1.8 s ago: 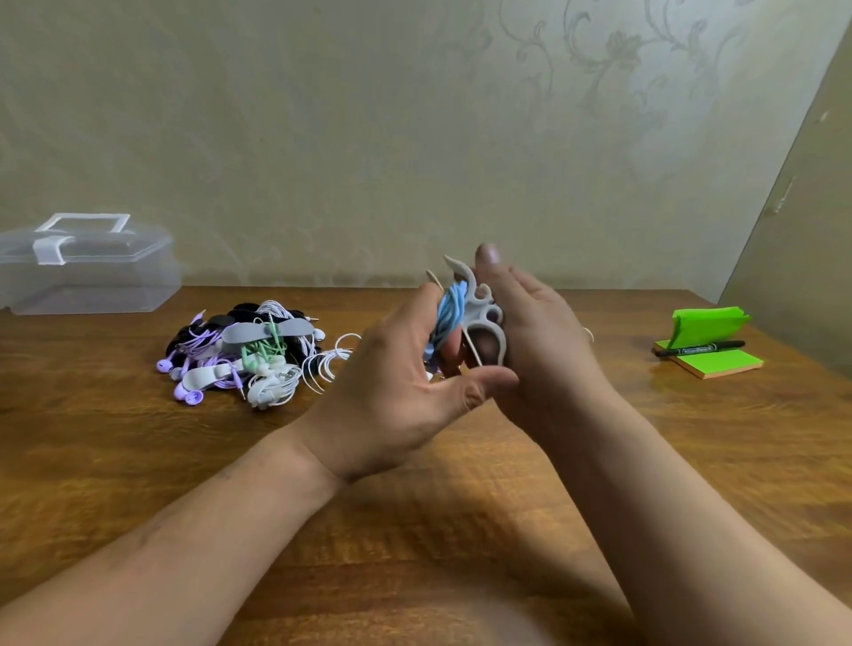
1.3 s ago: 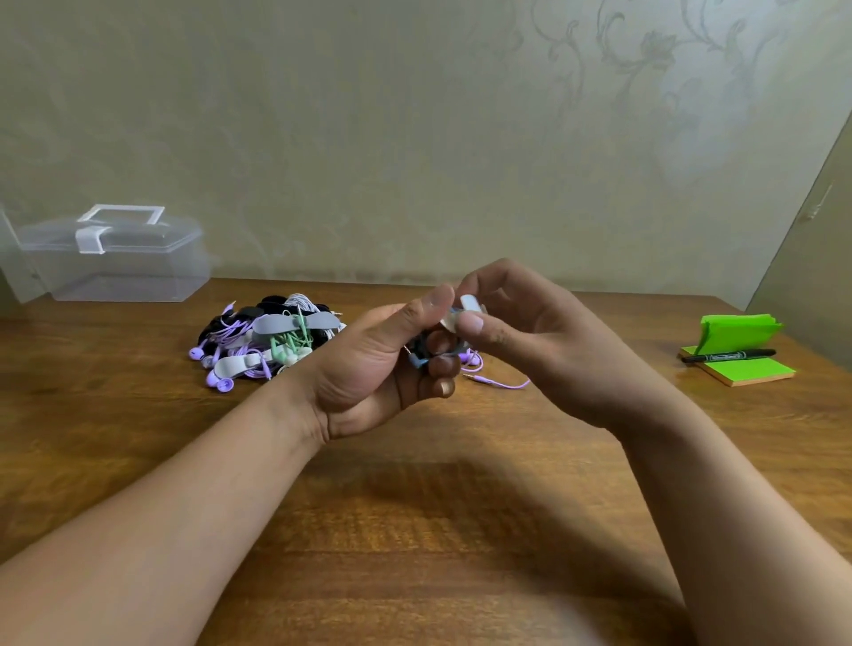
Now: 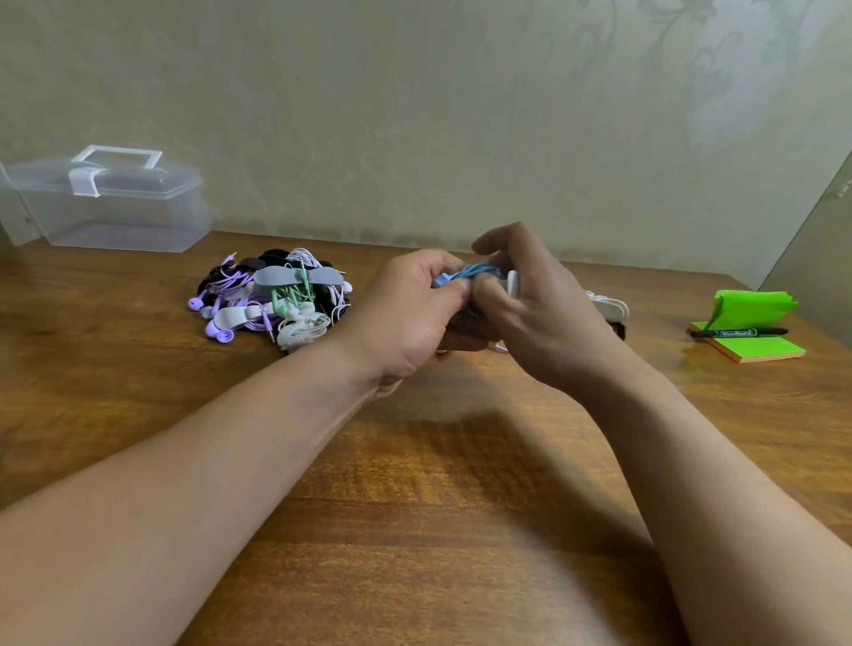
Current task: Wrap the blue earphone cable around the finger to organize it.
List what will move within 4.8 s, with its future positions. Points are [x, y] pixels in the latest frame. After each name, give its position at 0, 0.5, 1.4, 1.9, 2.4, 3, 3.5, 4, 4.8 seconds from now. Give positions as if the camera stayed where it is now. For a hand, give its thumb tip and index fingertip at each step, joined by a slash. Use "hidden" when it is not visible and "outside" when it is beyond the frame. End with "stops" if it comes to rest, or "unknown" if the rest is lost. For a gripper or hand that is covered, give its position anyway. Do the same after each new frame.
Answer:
blue earphones: [466, 278] [445, 277] [475, 316] [500, 318] [500, 314] [486, 293] [431, 283] [439, 350] [463, 356]
gray cable clip: [495, 288] [475, 289] [469, 299] [493, 301] [503, 299] [478, 269] [417, 259] [442, 355] [465, 372]
left hand: [472, 286]/[485, 288] [446, 282]/[469, 276] [450, 300]/[489, 308] [479, 296]/[482, 310] [481, 305]/[510, 320] [470, 287]/[487, 283] [414, 262]/[427, 271] [453, 316]/[459, 336] [483, 382]/[473, 378]
right hand: [482, 273]/[479, 250] [462, 293]/[452, 264] [471, 282]/[468, 289] [502, 276]/[491, 298] [513, 262]/[499, 284] [513, 249]/[470, 286] [461, 319]/[450, 319] [444, 330]/[452, 321] [462, 305]/[465, 313]

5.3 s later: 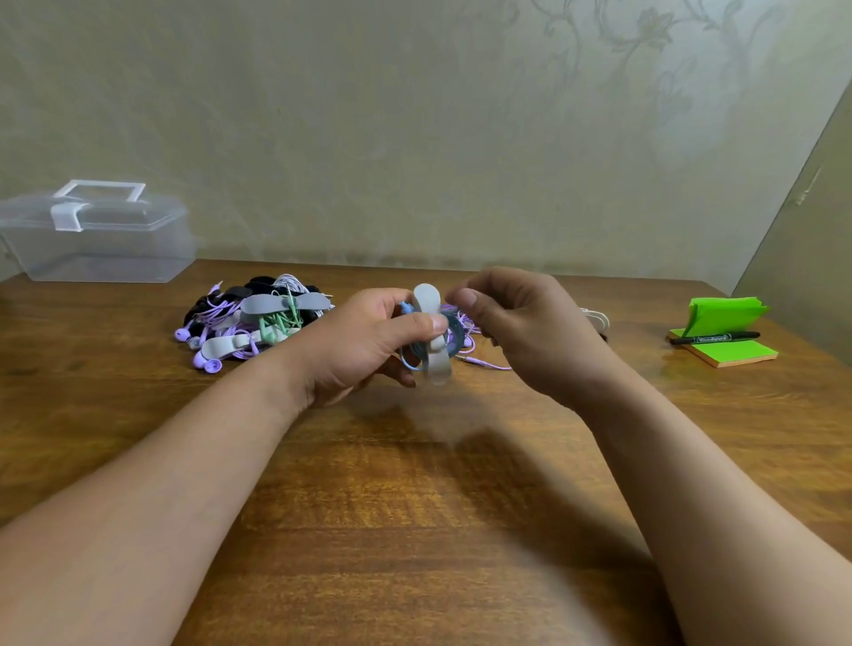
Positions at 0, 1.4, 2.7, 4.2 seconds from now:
blue earphones: [437, 330] [437, 281] [428, 279] [443, 293]
gray cable clip: [431, 336] [447, 281] [445, 279] [456, 286]
left hand: [446, 324]/[445, 329] [443, 303]/[446, 259] [430, 290]/[435, 283] [446, 302]/[442, 300]
right hand: [465, 295]/[456, 308] [455, 297]/[456, 285] [447, 301]/[430, 295] [452, 322]/[445, 337]

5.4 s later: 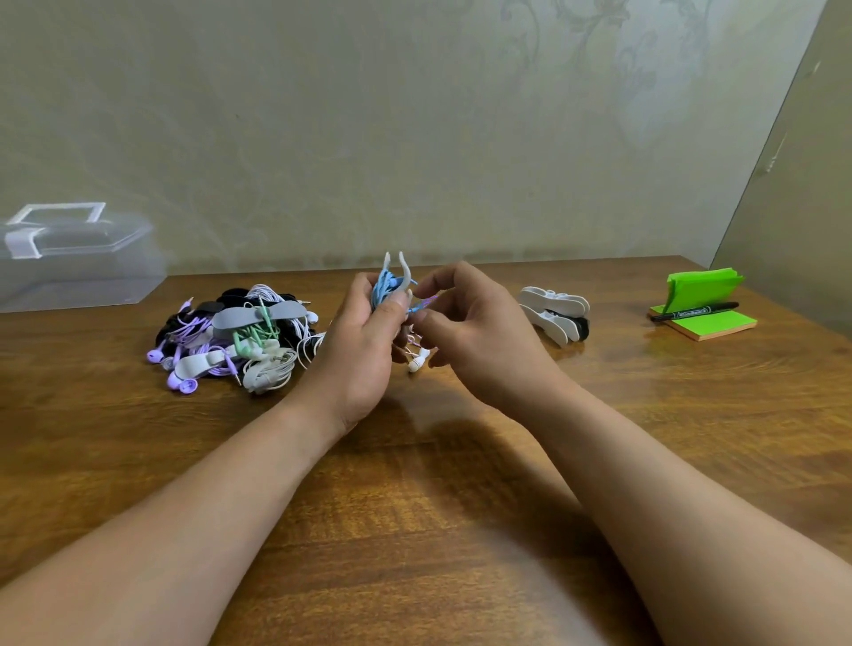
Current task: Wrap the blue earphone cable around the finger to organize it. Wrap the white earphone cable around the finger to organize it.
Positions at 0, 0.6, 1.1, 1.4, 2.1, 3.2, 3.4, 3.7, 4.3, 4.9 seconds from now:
blue earphones: [389, 289] [396, 298] [395, 309] [390, 315] [384, 302] [245, 297] stops
gray cable clip: [402, 286] [412, 309] [414, 314] [409, 317] [392, 303] [235, 291] stops
white earphones: [410, 354] [410, 354] [410, 354] [410, 354] [410, 354] [410, 354] [383, 342] [349, 347] [411, 389] [404, 351]
left hand: [401, 286]/[408, 284] [414, 298]/[430, 299] [420, 318]/[418, 286] [419, 326]/[412, 285] [404, 305]/[386, 286] [427, 353]/[422, 318] [373, 343]/[392, 301] [316, 325]/[343, 292] [373, 309]/[378, 339] [394, 327]/[390, 321]
right hand: [420, 314]/[418, 300] [439, 298]/[430, 294] [438, 300]/[429, 295] [441, 300]/[427, 298] [451, 279]/[449, 302] [489, 297]/[473, 287] [494, 300]/[471, 290] [400, 343]/[373, 303] [461, 291]/[463, 312] [413, 291]/[423, 322]

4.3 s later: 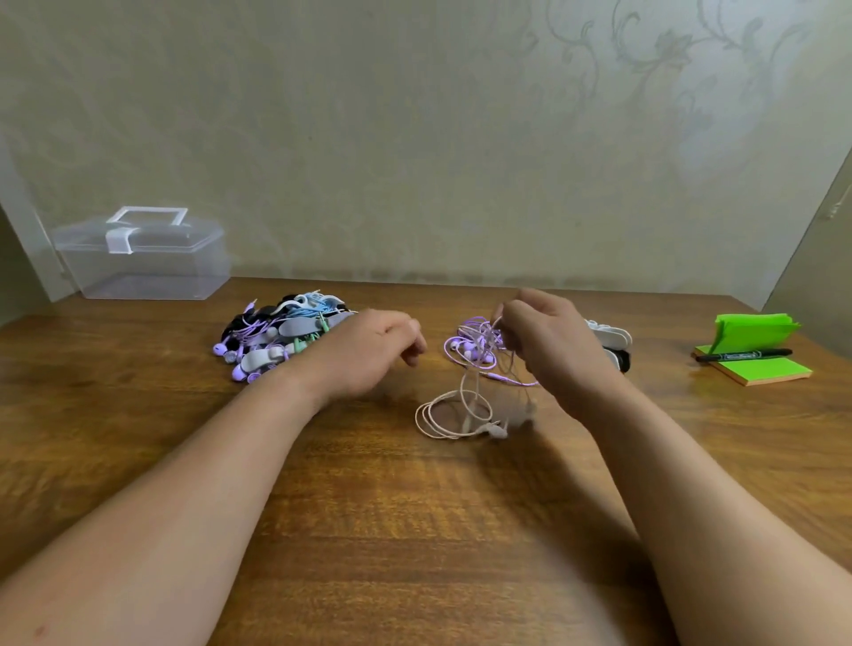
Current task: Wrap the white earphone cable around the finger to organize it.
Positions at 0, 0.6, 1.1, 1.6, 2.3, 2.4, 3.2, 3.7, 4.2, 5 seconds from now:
white earphones: [463, 404] [462, 369] [531, 347] [497, 398] [555, 439] [544, 444] [565, 449] [565, 448] [554, 435] [549, 431]
left hand: [423, 325]/[425, 354] [442, 344]/[438, 338] [415, 312]/[427, 318] [436, 345]/[447, 343] [460, 314]/[483, 296] [441, 307]/[460, 275] [424, 296]/[445, 318] [385, 293]/[396, 305] [359, 283]/[370, 282] [451, 321]/[473, 330]
right hand: [508, 316]/[508, 336] [465, 312]/[469, 342] [532, 300]/[519, 325] [497, 324]/[503, 300] [484, 308]/[481, 339] [464, 325]/[457, 353] [499, 328]/[495, 336] [525, 311]/[524, 325] [542, 289]/[537, 294] [486, 308]/[494, 323]

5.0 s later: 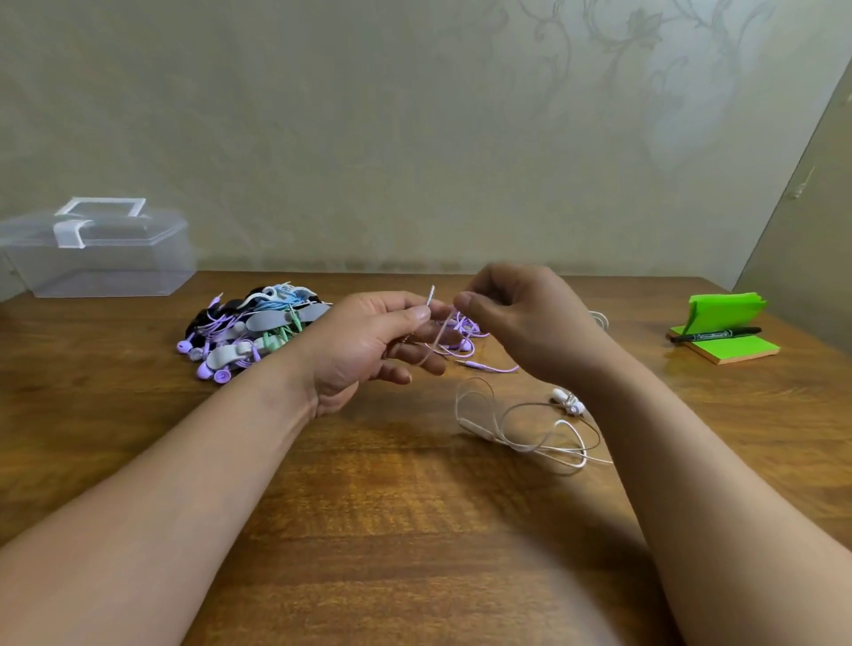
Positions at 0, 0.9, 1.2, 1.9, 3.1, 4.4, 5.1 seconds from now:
white earphones: [526, 420] [531, 415] [416, 265] [411, 333] [465, 405] [497, 407] [406, 305]
left hand: [426, 310]/[450, 319] [324, 257]/[312, 260] [312, 234]/[317, 241] [351, 257]/[376, 276] [416, 301]/[427, 273] [405, 323]/[435, 309] [388, 284]/[410, 254]
right hand: [462, 295]/[470, 311] [484, 327]/[489, 338] [487, 301]/[484, 343] [467, 411]/[461, 402] [449, 331]/[430, 336] [437, 326]/[441, 347] [414, 348]/[413, 365]

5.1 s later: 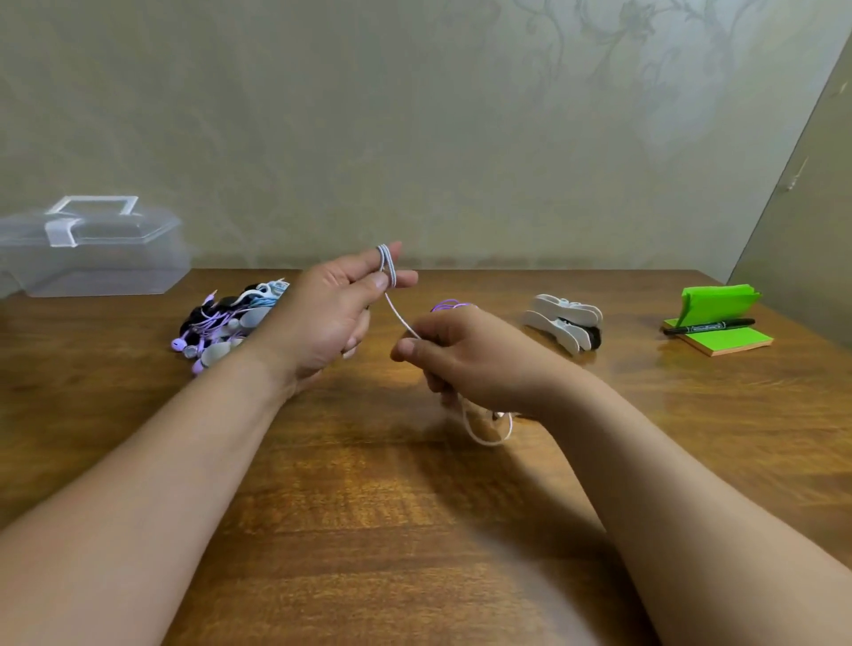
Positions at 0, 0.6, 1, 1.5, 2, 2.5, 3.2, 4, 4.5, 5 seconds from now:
white earphones: [397, 300] [449, 327] [394, 285] [423, 271] [402, 277] [456, 338] [433, 348] [378, 266] [359, 262] [399, 266]
left hand: [378, 279]/[400, 249] [427, 330]/[469, 315] [377, 287]/[398, 260] [407, 289]/[449, 262] [385, 283]/[405, 249] [432, 349]/[474, 349] [409, 350]/[430, 375] [370, 272]/[389, 242] [332, 265]/[360, 263] [376, 263]/[401, 253]
right hand: [405, 343]/[405, 360] [451, 280]/[454, 308] [413, 319]/[403, 340] [445, 285]/[434, 320] [406, 359]/[402, 379] [450, 281]/[472, 311] [457, 286]/[468, 295] [419, 341]/[442, 357] [506, 274]/[487, 279] [423, 282]/[404, 294]

